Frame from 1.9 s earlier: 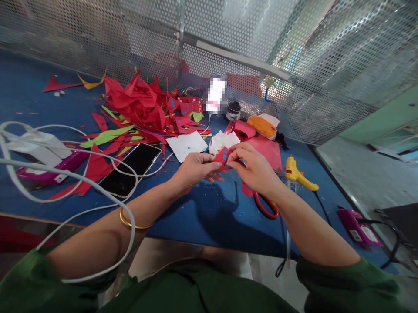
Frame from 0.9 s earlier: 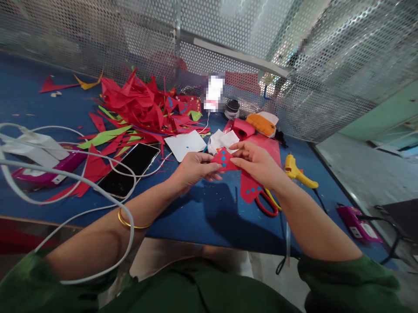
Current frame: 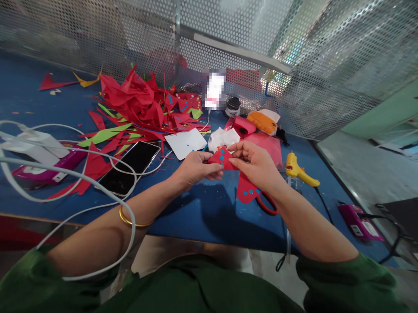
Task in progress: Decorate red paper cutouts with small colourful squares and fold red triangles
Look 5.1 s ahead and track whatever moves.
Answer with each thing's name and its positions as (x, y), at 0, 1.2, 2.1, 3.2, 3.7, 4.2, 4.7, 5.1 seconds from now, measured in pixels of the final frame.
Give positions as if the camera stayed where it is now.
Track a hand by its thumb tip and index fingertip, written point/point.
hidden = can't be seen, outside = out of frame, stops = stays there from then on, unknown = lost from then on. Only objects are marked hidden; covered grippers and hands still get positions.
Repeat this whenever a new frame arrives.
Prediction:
red paper cutout with blue squares: (234, 167) (235, 167) (236, 167) (239, 164) (239, 164) (233, 164) (231, 136) (240, 143)
left hand: (225, 167)/(222, 168) (224, 167)/(222, 168) (224, 163)/(224, 166) (219, 145)/(219, 153) (223, 149)/(216, 157) (226, 157)/(219, 166) (218, 129)/(211, 142) (227, 136)/(219, 148)
right hand: (229, 159)/(228, 152) (229, 159)/(228, 153) (230, 159)/(230, 152) (233, 154)/(233, 148) (233, 157)/(231, 150) (227, 156)/(223, 149) (266, 136)/(266, 126) (267, 148)/(257, 149)

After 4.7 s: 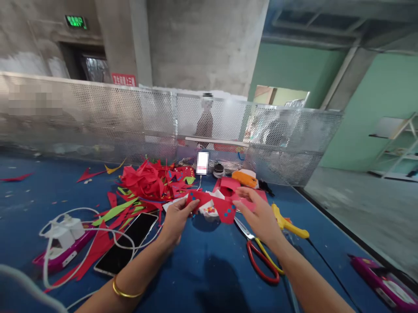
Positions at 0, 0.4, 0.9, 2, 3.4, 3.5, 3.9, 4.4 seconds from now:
red paper cutout with blue squares: (211, 203) (219, 207) (220, 212) (223, 215) (229, 208) stops
left hand: (201, 199)/(198, 209) (208, 203)/(205, 212) (206, 210)/(204, 221) (212, 213)/(209, 219) (200, 202)/(199, 206) (198, 201)/(197, 209) (194, 200)/(191, 218) (190, 195)/(190, 209)
right hand: (233, 200)/(235, 191) (236, 209)/(235, 209) (235, 215)/(230, 218) (239, 215)/(237, 220) (245, 211)/(243, 216) stops

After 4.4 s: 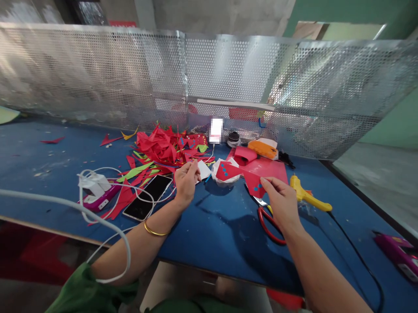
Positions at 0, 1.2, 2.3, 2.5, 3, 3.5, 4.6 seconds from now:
red paper cutout with blue squares: (242, 174) (231, 183) hidden hidden hidden hidden hidden
scissors with red and yellow handles: (263, 209) (263, 209) (263, 209) (263, 209) (263, 209) (264, 208) (272, 196)
left hand: (199, 159)/(200, 173) (229, 181)/(226, 185) (206, 151)/(205, 158) (228, 179)/(216, 195) (229, 207)/(225, 208) (211, 179)/(210, 178) (210, 177)/(210, 181)
right hand: (260, 178)/(258, 184) (244, 191)/(244, 185) (251, 183)/(249, 182) (250, 184)/(247, 184) (258, 201)/(257, 202) (270, 218)/(268, 216) (274, 208)/(272, 191)

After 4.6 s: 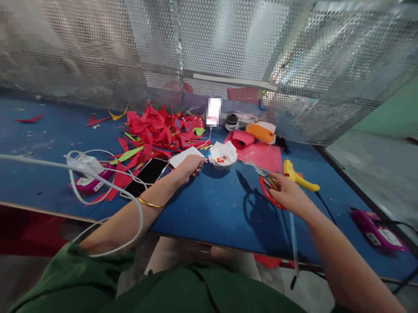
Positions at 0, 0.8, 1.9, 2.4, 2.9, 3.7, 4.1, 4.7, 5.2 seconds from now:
scissors with red and yellow handles: (266, 178) (282, 204) (245, 198) (239, 199) (237, 202) (237, 201) (237, 201) (237, 202) (237, 206)
small bowl lined with white tissue: (223, 156) hidden (221, 176) stops
small blue paper strip: (207, 157) hidden (219, 173) stops
right hand: (267, 189)/(266, 174) (290, 220)/(269, 198) (240, 214)/(239, 197) (232, 217)/(233, 199) (230, 219)/(228, 197) (230, 215)/(227, 199) (229, 215)/(227, 197) (230, 221)/(229, 198) (232, 221)/(228, 198)

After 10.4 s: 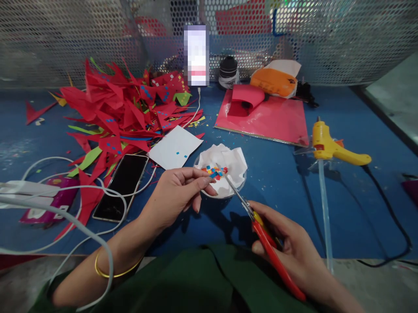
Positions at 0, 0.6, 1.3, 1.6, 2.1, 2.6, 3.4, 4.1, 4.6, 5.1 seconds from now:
left hand: (216, 178)/(213, 187) (214, 177)/(214, 183) (215, 178)/(214, 185) (215, 178)/(211, 186) (212, 177)/(212, 181) (210, 176)/(211, 177) (213, 179)/(214, 183) (216, 178)/(212, 187) (211, 176)/(210, 180) (212, 178)/(213, 185)

